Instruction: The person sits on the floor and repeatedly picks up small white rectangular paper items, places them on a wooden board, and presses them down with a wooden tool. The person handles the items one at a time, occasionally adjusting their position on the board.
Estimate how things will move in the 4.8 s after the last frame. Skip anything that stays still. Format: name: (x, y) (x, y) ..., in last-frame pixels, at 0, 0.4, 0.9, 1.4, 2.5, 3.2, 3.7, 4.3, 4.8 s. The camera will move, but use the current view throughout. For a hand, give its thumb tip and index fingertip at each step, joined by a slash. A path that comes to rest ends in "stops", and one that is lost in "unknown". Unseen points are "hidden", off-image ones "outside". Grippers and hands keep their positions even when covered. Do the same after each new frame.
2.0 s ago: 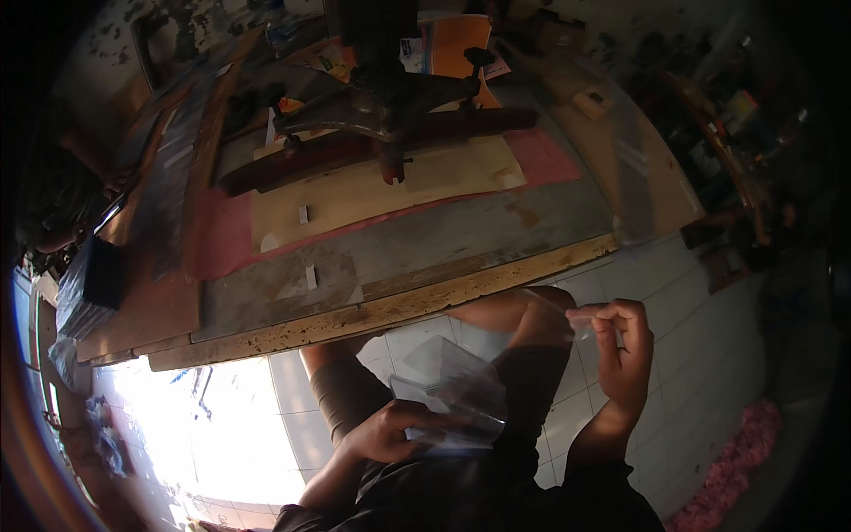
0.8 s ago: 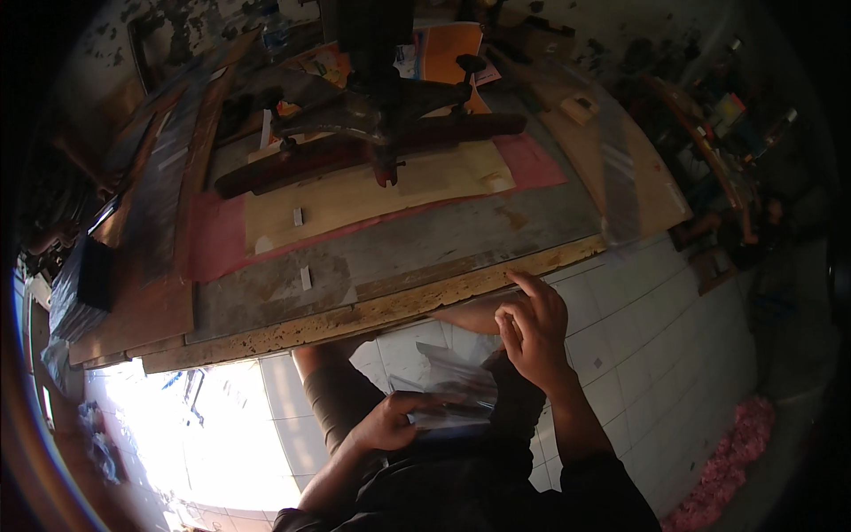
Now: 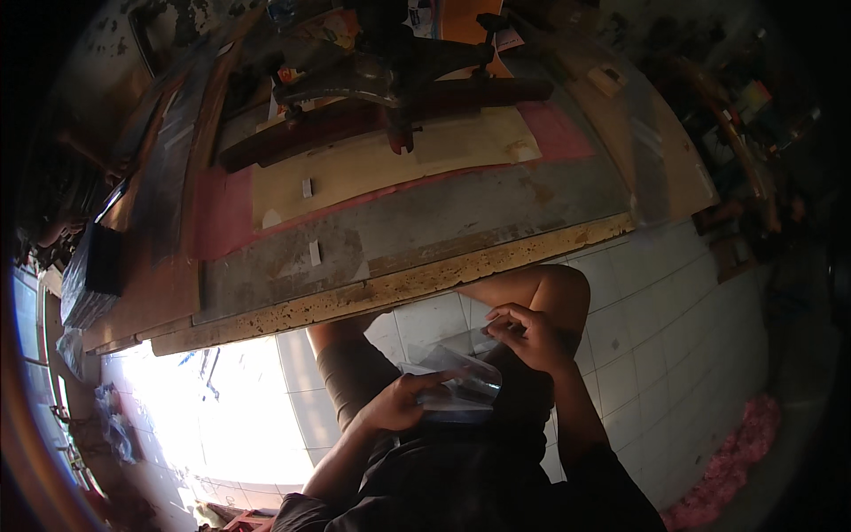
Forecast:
stack of clear plastic sleeves: (455, 380) (460, 368) (460, 361) (456, 359) (457, 373) (444, 349) stops
left hand: (431, 407)/(460, 377) (433, 396)/(467, 356) (427, 386)/(465, 344) (430, 384)/(463, 340) (422, 390)/(454, 350) (433, 349)/(438, 312) (437, 356)/(442, 322) (437, 360)/(435, 322) (423, 368)/(442, 342)
right hand: (495, 326)/(496, 322) (517, 301)/(519, 299) (520, 322)/(526, 327) (514, 319)/(510, 317) (524, 299)/(531, 296) (453, 383)/(448, 375) (453, 367)/(449, 341) (453, 373)/(447, 337) (450, 374)/(452, 332)

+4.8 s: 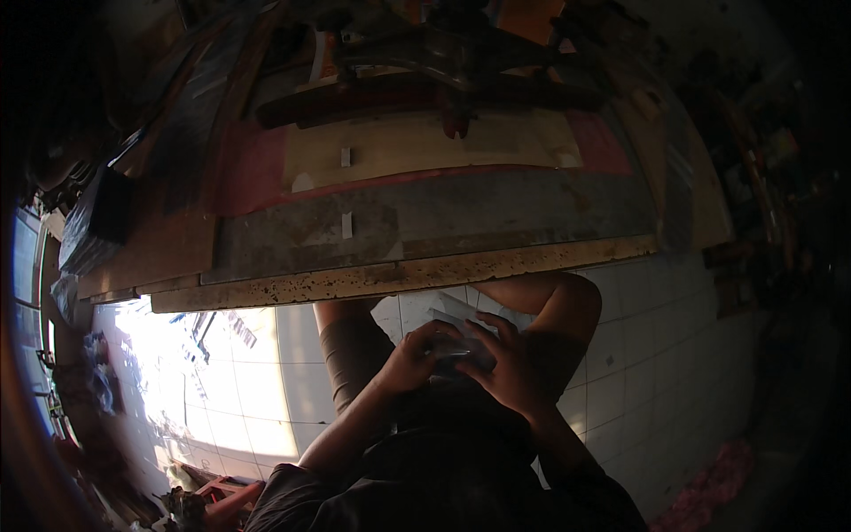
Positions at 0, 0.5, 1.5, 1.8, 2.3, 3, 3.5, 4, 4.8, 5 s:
stack of clear plastic sleeves: (455, 346) (464, 370) (468, 364) (454, 346) (457, 344) (457, 340) (459, 348) (466, 368) (457, 349) (448, 344)
left hand: (433, 357)/(456, 333) (435, 384)/(460, 379) (420, 389)/(444, 386) (428, 361)/(447, 335) (434, 354)/(447, 315) (425, 350)/(448, 332) (431, 362)/(459, 348) (429, 386)/(465, 385) (430, 357)/(446, 355) (424, 349)/(439, 344)
right hand: (460, 367)/(469, 325) (496, 311)/(471, 310) (487, 306)/(497, 290) (472, 374)/(474, 334) (462, 414)/(463, 405) (454, 461)/(438, 443) (491, 334)/(492, 320) (528, 283)/(528, 284) (487, 371)/(485, 350) (481, 365)/(469, 338)

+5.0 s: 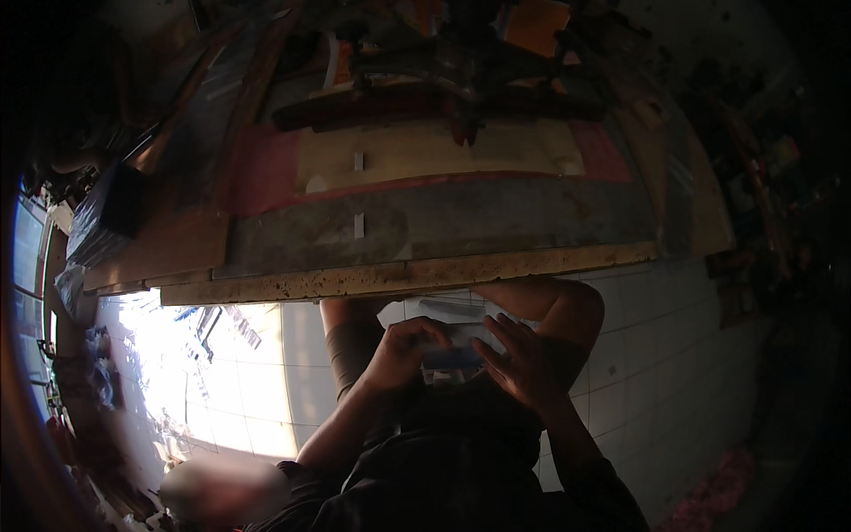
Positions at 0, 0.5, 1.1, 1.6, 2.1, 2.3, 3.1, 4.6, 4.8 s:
stack of clear plastic sleeves: (452, 346) (446, 347) (455, 352) (456, 351) (446, 363) (447, 357) (445, 333) (425, 359) (419, 359)
clear plastic offcut strip: hidden hidden hidden hidden (453, 346) (427, 345) hidden hidden hidden
left hand: (428, 351)/(443, 345) (428, 340)/(448, 321) (442, 345)/(455, 336) (438, 352)/(454, 341) (431, 356)/(444, 326) (431, 364)/(434, 325) (431, 331)/(419, 293) (411, 375)/(408, 340) (414, 372)/(401, 340)
right hand: (484, 367)/(473, 340) (467, 366)/(453, 330) (499, 335)/(499, 305) (487, 344)/(474, 316) (471, 378)/(468, 344) (553, 293)/(504, 291) (536, 456)/(515, 468) (405, 223)/(410, 179) (401, 207)/(408, 165)

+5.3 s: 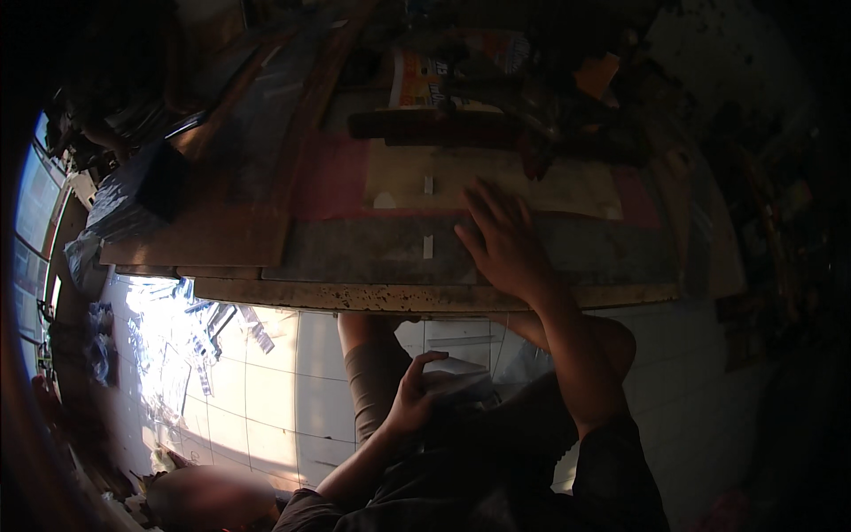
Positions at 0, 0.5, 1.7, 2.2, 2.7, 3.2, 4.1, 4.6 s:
stack of clear plastic sleeves: (457, 380) (456, 377) (459, 373) (458, 373) (455, 377) (452, 380) (439, 369) (434, 364)
left hand: (449, 390)/(441, 357) (451, 389)/(441, 356) (448, 384)/(443, 353) (443, 387)/(445, 353) (438, 389)/(440, 353) (443, 392)/(437, 355) (431, 376)/(421, 339) (420, 375)/(415, 339)
right hand: (461, 230)/(470, 193) (461, 230)/(470, 191) (462, 231)/(472, 190) (460, 231)/(472, 188) (460, 233)/(472, 191) (460, 231)/(471, 189) (547, 317)/(566, 290) (547, 319)/(567, 294)

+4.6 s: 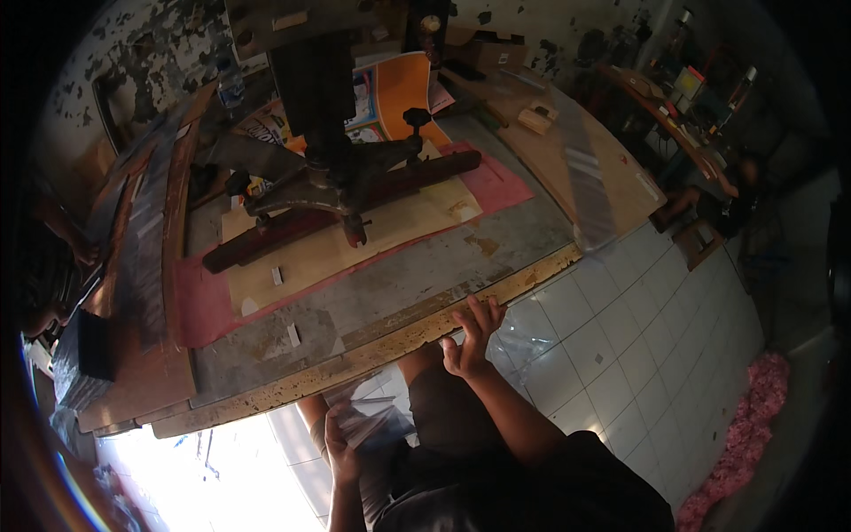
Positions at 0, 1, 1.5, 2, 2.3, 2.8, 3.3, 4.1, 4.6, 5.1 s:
stack of clear plastic sleeves: (370, 420) (372, 420) (376, 423) (380, 423) (387, 425) (379, 426) (381, 422) stops
left hand: (361, 436)/(344, 405) (357, 436)/(344, 401) (367, 430)/(352, 404) (370, 431)/(354, 404) (376, 432)/(361, 403) (369, 438)/(359, 401) (375, 430)/(358, 401) (374, 427)/(354, 396) (372, 427)/(359, 395) (373, 433)/(361, 400)
right hand: (446, 343)/(455, 311) (448, 341)/(458, 310) (452, 338)/(463, 308) (357, 307)/(350, 272) (321, 230)/(321, 202) (318, 229)/(323, 218) (331, 285)/(322, 252) (331, 286)/(327, 252) (330, 283)/(325, 248) (337, 301)/(322, 266)

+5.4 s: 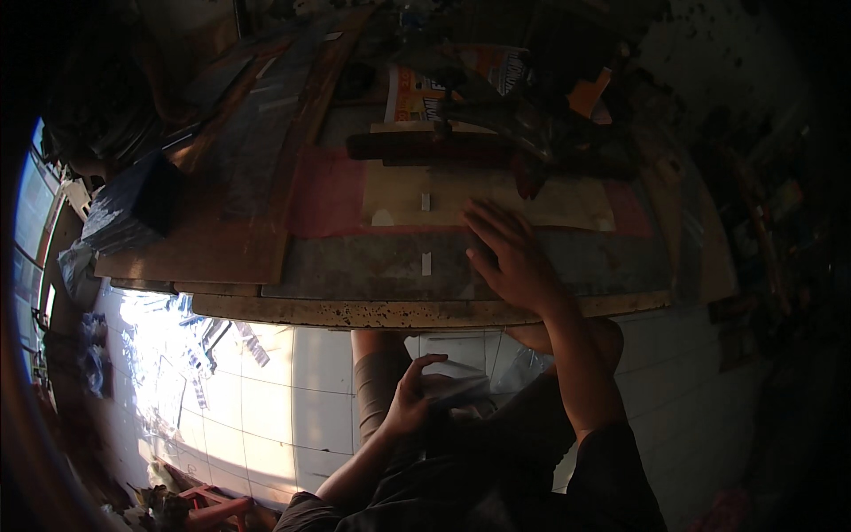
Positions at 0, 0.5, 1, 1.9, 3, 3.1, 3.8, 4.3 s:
right hand: (474, 252)/(471, 215) (472, 251)/(470, 214) (472, 252)/(471, 215) (523, 354)/(513, 351) (454, 352)/(435, 348) (447, 361)/(428, 358) (441, 368)/(420, 362) (442, 367)/(421, 359)

